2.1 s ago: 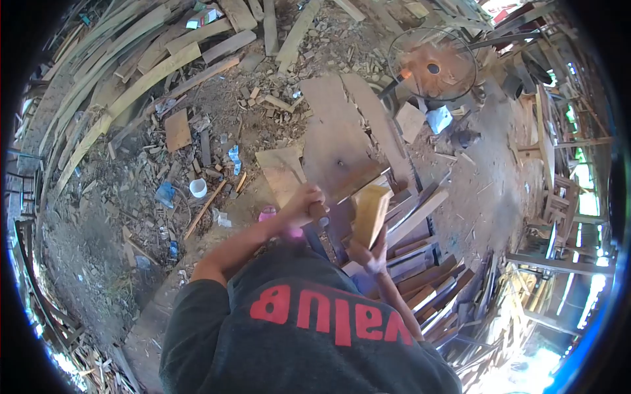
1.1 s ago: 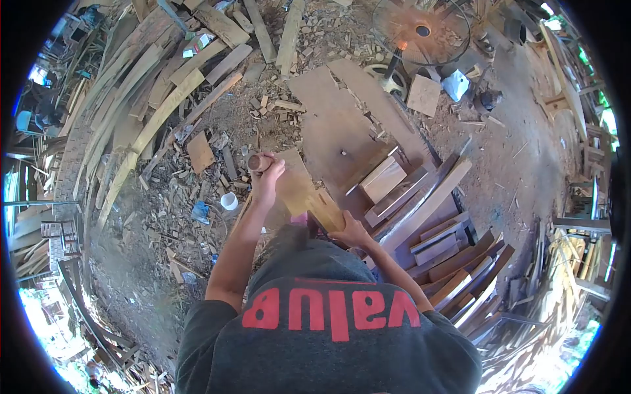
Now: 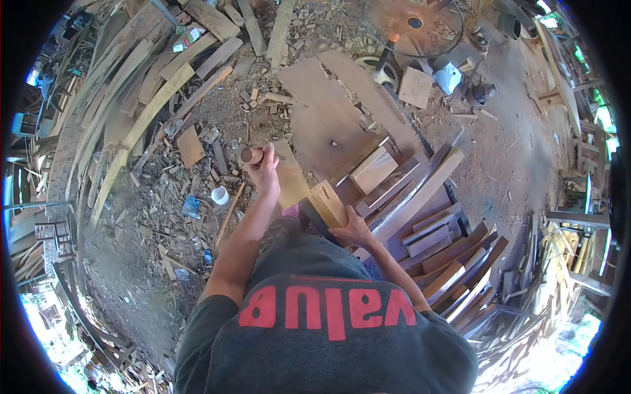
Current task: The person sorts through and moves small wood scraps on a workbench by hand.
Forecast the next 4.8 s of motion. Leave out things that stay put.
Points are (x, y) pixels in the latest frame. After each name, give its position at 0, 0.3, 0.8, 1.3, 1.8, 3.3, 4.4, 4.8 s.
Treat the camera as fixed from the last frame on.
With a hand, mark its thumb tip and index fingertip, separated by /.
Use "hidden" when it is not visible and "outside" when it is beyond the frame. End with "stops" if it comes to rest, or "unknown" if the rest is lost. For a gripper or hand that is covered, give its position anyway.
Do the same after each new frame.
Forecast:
wooden-handled chisel: (255, 157) (256, 157) (256, 158) (256, 157) (257, 158) (260, 155) (302, 145) (303, 147)
thick slotted wooden block: (329, 207) (330, 209) (331, 208) (330, 208) (331, 208) (335, 185) (392, 127) (384, 129)
left hand: (270, 146)/(260, 147) (271, 145)/(262, 147) (269, 145)/(261, 149) (268, 145)/(261, 149) (269, 145)/(261, 149) (278, 144)/(271, 149) (306, 142)/(296, 142) (305, 147)/(296, 144)
right hand: (331, 231)/(343, 211) (331, 232)/(343, 212) (333, 231)/(345, 213) (333, 231)/(345, 214) (333, 231)/(345, 212) (336, 211)/(350, 188) (349, 159)/(372, 128) (341, 169)/(355, 137)

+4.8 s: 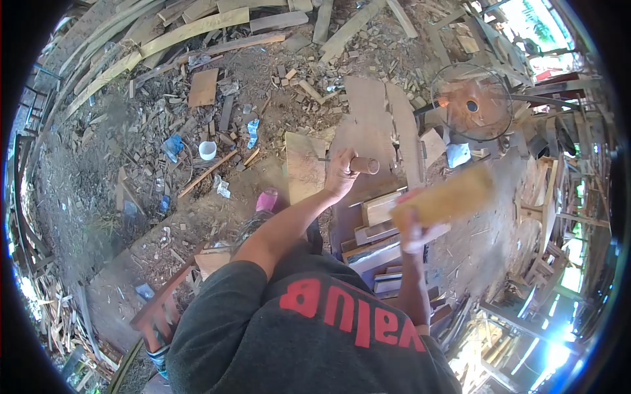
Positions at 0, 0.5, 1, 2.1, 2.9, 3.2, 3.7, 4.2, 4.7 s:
wooden-handled chisel: (357, 164) (358, 168) (357, 167) (357, 168) (359, 163) (358, 163) (359, 165) (353, 156) (285, 143)
thick slotted wooden block: (447, 198) (398, 188) (422, 192) (410, 207) (478, 205) (463, 190) (425, 198) (404, 211) (395, 213)
left hand: (357, 165)/(355, 159) (357, 168)/(355, 163) (360, 168)/(356, 162) (361, 168)/(358, 161) (360, 162)/(359, 157) (359, 162)/(357, 157) (361, 163)/(359, 159) (356, 159)/(351, 153) (309, 140)/(302, 143)
right hand: (397, 208)/(420, 189) (391, 208)/(403, 190) (402, 214)/(416, 195) (393, 225)/(404, 210) (443, 211)/(462, 188) (441, 203)/(435, 191) (410, 216)/(426, 198) (390, 227)/(399, 215) (382, 228)/(390, 217)

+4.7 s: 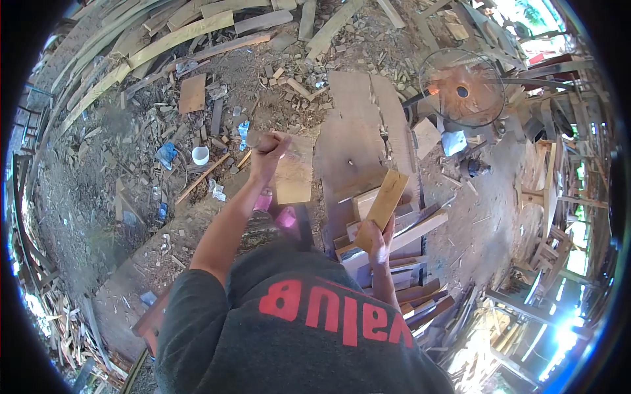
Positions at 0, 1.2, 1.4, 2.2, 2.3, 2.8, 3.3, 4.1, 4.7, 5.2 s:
wooden-handled chisel: (264, 144) (276, 150) (278, 151) (264, 151) (263, 151) (257, 150) (251, 150) (262, 158) (259, 155) (256, 154)
thick slotted wooden block: (383, 207) (237, 131) (263, 114) (217, 119) (214, 126) (247, 146) (311, 139) (305, 122) (234, 81) (229, 85)
left hand: (288, 138)/(282, 142) (287, 149)/(283, 140) (296, 151)/(287, 142) (283, 152)/(279, 143) (280, 149)/(276, 140) (272, 146)/(267, 141) (274, 145)/(268, 146) (286, 153)/(278, 150) (285, 154)/(278, 146) (285, 153)/(277, 143)
right hand: (369, 223)/(378, 210) (272, 175)/(286, 121) (291, 156)/(309, 120) (251, 158)/(258, 110) (241, 173)/(250, 125) (270, 170)/(272, 135) (314, 171)/(333, 154) (314, 161)/(334, 133) (267, 151)/(291, 82) (264, 146)/(280, 85)

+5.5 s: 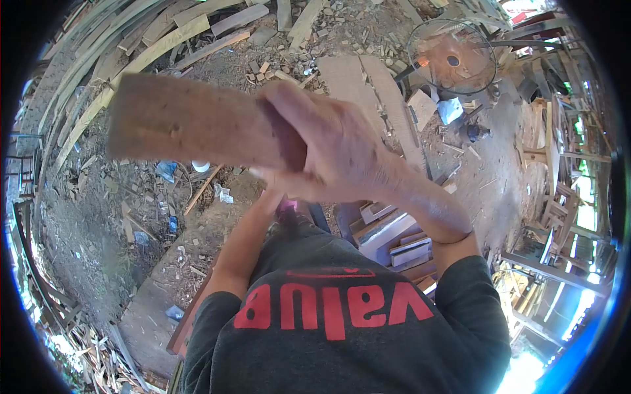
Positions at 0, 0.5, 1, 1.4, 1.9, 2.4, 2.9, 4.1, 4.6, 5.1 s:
wooden-handled chisel: (260, 154) (261, 155) (262, 156) (257, 159) (270, 160) (268, 160) (260, 162) (355, 167) (359, 158) (360, 151)
thick slotted wooden block: (205, 123) (257, 154) (258, 131) (257, 139) (295, 126) (279, 126) (247, 121) (406, 171) (409, 170) (414, 173)
left hand: (296, 149)/(287, 140) (300, 153)/(287, 142) (279, 142)/(271, 134) (277, 147)/(268, 140) (292, 150)/(284, 150) (290, 148)/(282, 145) (288, 153)/(277, 146) (357, 171)/(357, 160) (358, 166)/(360, 153) (361, 159)/(363, 146)
right hand: (270, 166)/(272, 101) (286, 171)/(287, 123) (290, 157)/(290, 116) (292, 170)/(294, 135) (321, 160)/(330, 126) (314, 167)/(320, 117) (290, 168)/(295, 110) (402, 194)/(406, 184) (405, 193)/(408, 183) (410, 195)/(412, 186)

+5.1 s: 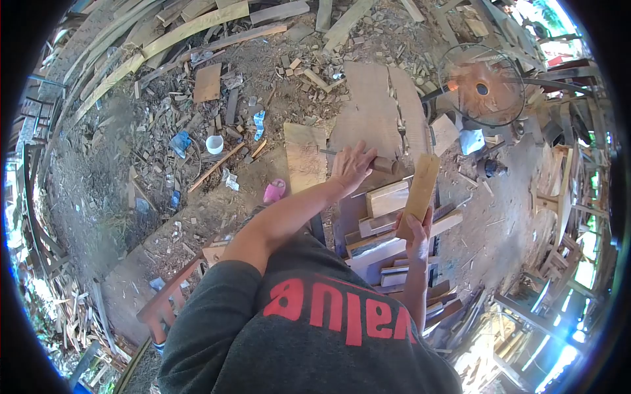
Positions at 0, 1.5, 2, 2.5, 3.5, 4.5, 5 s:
thick slotted wooden block: (420, 193) (429, 178) (418, 186) (419, 185) (428, 182) (419, 191) (396, 188)
right hand: (411, 216)/(415, 206) (417, 200)/(424, 188) (408, 207)/(411, 199) (410, 205)/(412, 198) (415, 200)/(423, 192) (407, 208)/(413, 200) (383, 216)/(398, 197)

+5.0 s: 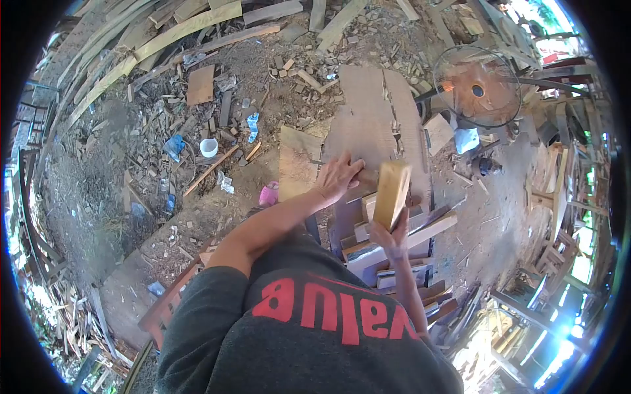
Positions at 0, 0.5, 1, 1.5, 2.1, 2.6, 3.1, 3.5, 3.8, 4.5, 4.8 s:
wooden-handled chisel: (357, 173) (359, 178) (359, 176) (358, 173) (358, 167) (362, 171) (358, 171) (357, 172) (334, 130) (272, 137) (265, 138)
thick slotted wooden block: (391, 197) (419, 200) (425, 205) (436, 206) (440, 211) (425, 197) (420, 201) (393, 196) (400, 196) (290, 201) (309, 188)
left hand: (355, 180)/(360, 168) (357, 183)/(362, 171) (356, 182)/(361, 170) (356, 179)/(361, 165) (355, 173)/(359, 160) (360, 178)/(363, 165) (353, 176)/(359, 164) (347, 176)/(357, 165) (345, 150)/(343, 134) (290, 139)/(281, 134) (280, 135)/(272, 133)
right hand: (378, 225)/(393, 205) (402, 222)/(413, 208) (409, 226)/(421, 206) (417, 225)/(427, 206) (397, 218)/(414, 202) (404, 218)/(419, 201) (402, 219)/(414, 206) (376, 224)/(395, 203) (381, 222)/(393, 208) (300, 224)/(308, 204) (325, 224)/(336, 206)

